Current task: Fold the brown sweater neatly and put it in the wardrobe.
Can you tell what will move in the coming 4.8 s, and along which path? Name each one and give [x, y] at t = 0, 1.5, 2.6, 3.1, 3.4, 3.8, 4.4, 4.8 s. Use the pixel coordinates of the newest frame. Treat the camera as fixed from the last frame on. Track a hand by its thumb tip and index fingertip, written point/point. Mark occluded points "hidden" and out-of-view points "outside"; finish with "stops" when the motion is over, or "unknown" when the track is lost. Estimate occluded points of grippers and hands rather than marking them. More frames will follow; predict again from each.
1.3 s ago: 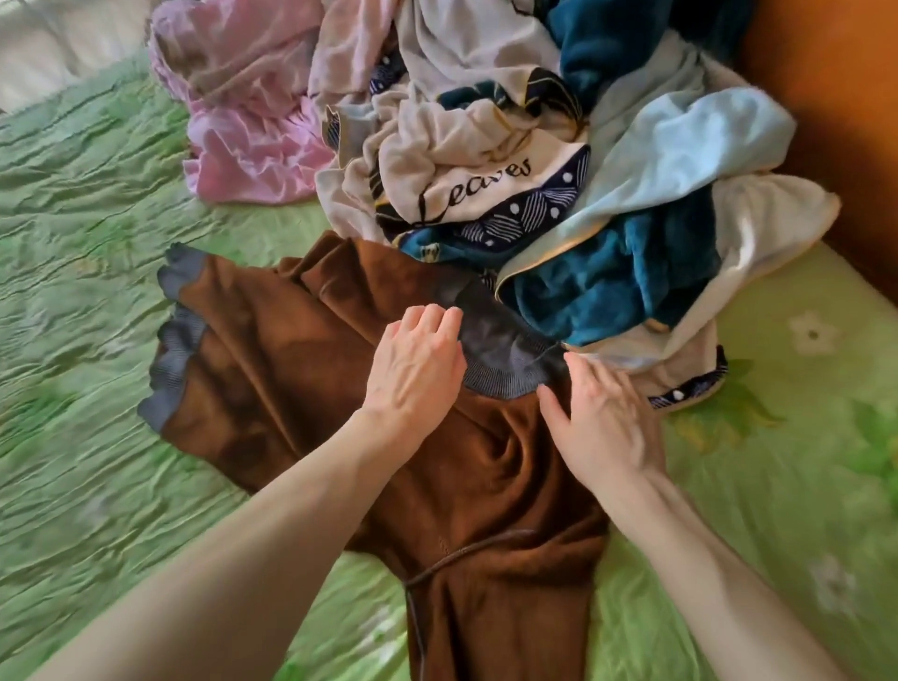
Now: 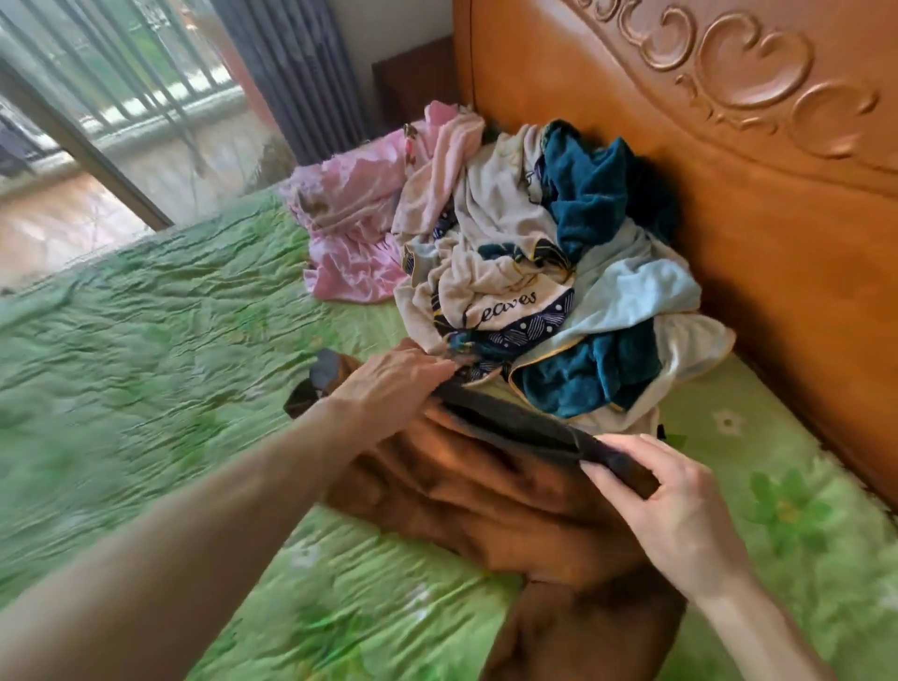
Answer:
brown sweater with grey trim: [505, 506] hidden hidden hidden hidden outside outside outside

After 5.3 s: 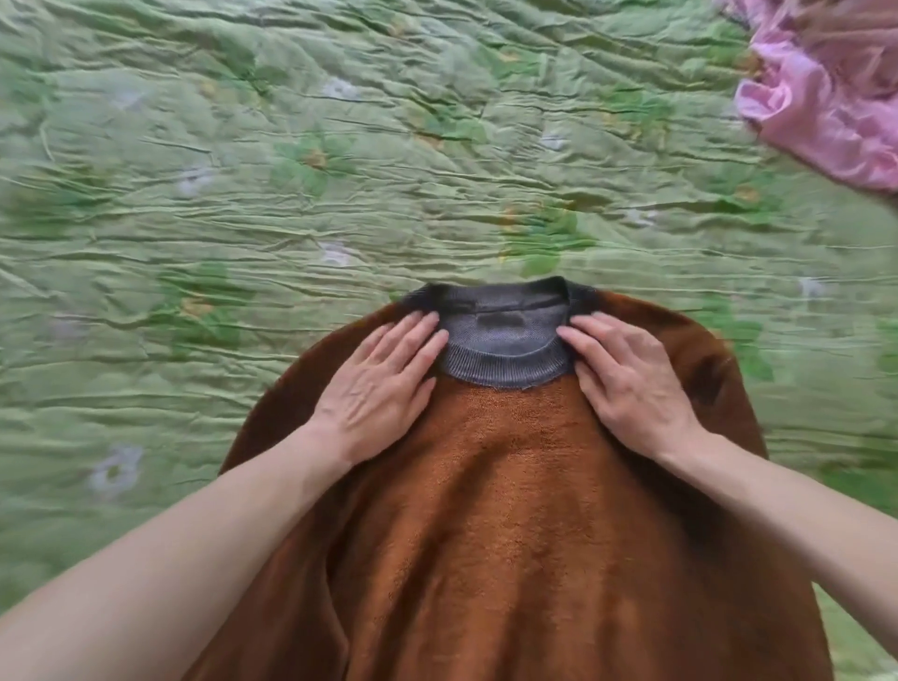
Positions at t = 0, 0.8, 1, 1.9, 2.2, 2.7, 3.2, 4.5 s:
brown sweater with grey trim: [505, 527] [504, 615] [517, 635] [561, 637] [579, 585] [640, 535] [698, 498] [692, 490]
left hand: [426, 374]/[435, 330] [483, 474]/[463, 398] [518, 514]/[482, 430] [748, 579]/[713, 503] [763, 505]/[725, 454] [784, 476]/[749, 403] [782, 463]/[752, 401] [843, 486]/[797, 420]
right hand: [581, 363]/[567, 328] [567, 469]/[576, 414] [578, 473]/[577, 413] [884, 557]/outside outside outside outside outside

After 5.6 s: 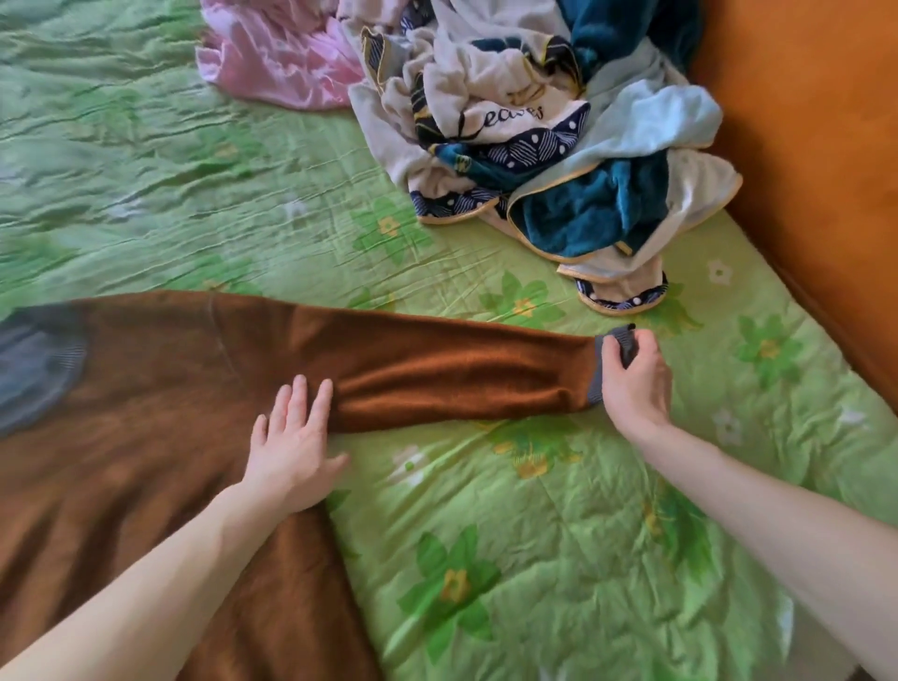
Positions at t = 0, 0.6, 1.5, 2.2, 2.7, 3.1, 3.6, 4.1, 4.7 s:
brown sweater with grey trim: [161, 477] outside [76, 633] [89, 613] [99, 597] [75, 601] [90, 604] [70, 629] outside
left hand: [348, 442]/[324, 375] outside/[78, 493] outside outside outside outside outside outside outside
right hand: [612, 337]/[617, 347] outside/[5, 509] [267, 340]/[246, 318] [207, 322]/[221, 314] [231, 326]/[252, 302] [199, 433]/[204, 367] [184, 365]/[218, 312] [92, 455]/[112, 385] outside

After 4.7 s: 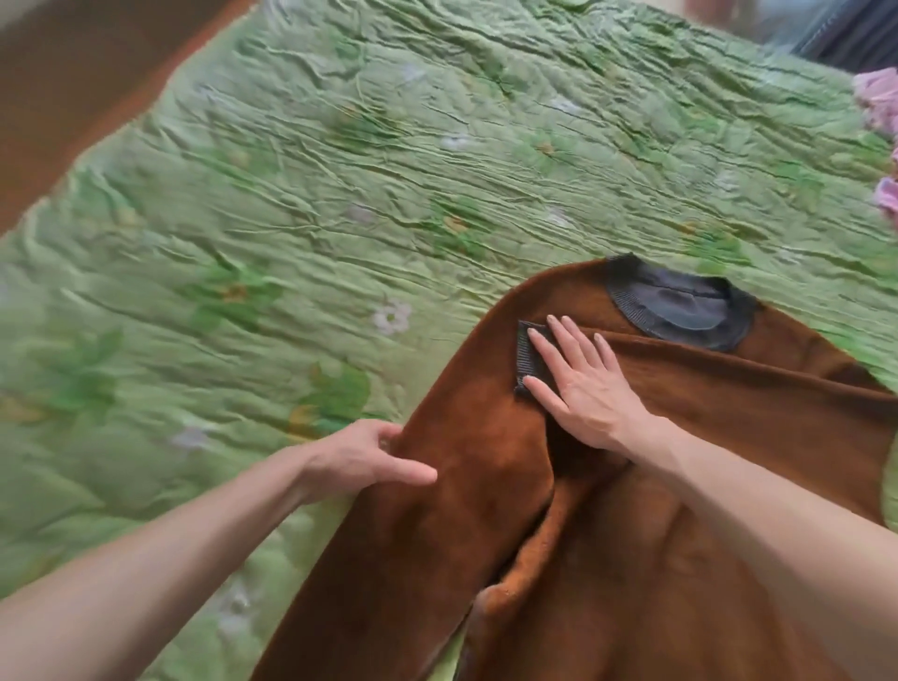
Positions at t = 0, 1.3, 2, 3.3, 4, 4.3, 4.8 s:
brown sweater with grey trim: [631, 513] [540, 469] [595, 448] [686, 504] [680, 492] [671, 484] [681, 479]
left hand: [436, 475]/[427, 466] [131, 419]/[123, 418] [235, 323]/[243, 324] [543, 321]/[572, 302] [528, 303]/[514, 305] [504, 303]/[491, 302] [509, 294]/[503, 287]
right hand: [532, 372]/[533, 326] [407, 326]/[392, 304] [334, 355]/[323, 351] [858, 441]/[867, 459] [875, 419]/[862, 435] [855, 411]/[855, 427] [862, 409]/[873, 418]

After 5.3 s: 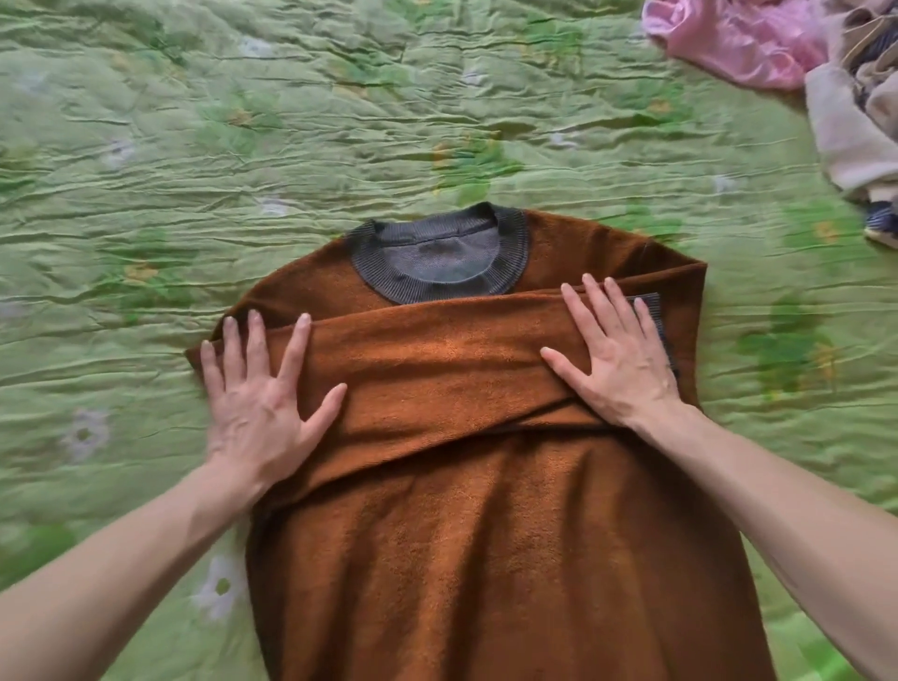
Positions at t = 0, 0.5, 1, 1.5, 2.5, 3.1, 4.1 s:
brown sweater with grey trim: [484, 470] [483, 487] [490, 544] [509, 591] [532, 633] [535, 644] [488, 489]
left hand: [339, 387]/[302, 319] [332, 386]/[293, 323] [452, 629]/[450, 552] outside/[380, 654] outside outside [334, 322]/[303, 275]
right hand: [552, 350]/[571, 287] [578, 345]/[603, 294] [576, 560]/[593, 491] outside/[696, 601] outside outside/[681, 622] [559, 304]/[573, 259]

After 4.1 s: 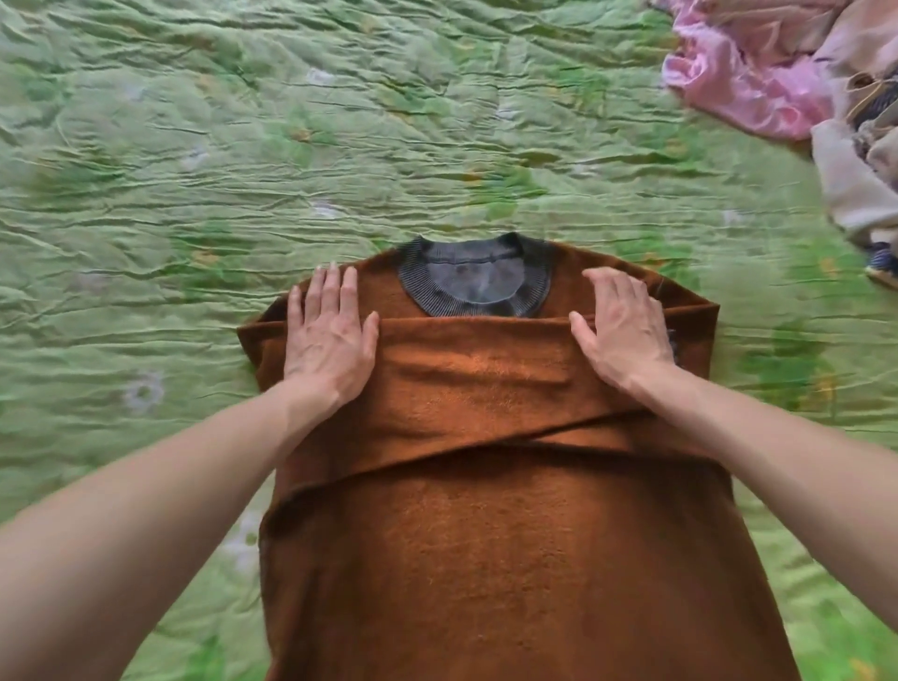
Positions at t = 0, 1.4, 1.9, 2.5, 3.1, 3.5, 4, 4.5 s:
brown sweater with grey trim: [498, 477] [514, 504] [504, 496] [510, 547] [523, 600] [520, 580] [522, 593] [530, 582]
left hand: [371, 313]/[348, 270] [274, 391]/[285, 373] [409, 372]/[398, 315] [417, 464]/[406, 399] outside outside outside outside
right hand: [574, 313]/[590, 273] [690, 362]/[663, 336] [565, 343]/[564, 299] [579, 500]/[574, 436] outside/[577, 623] outside outside outside

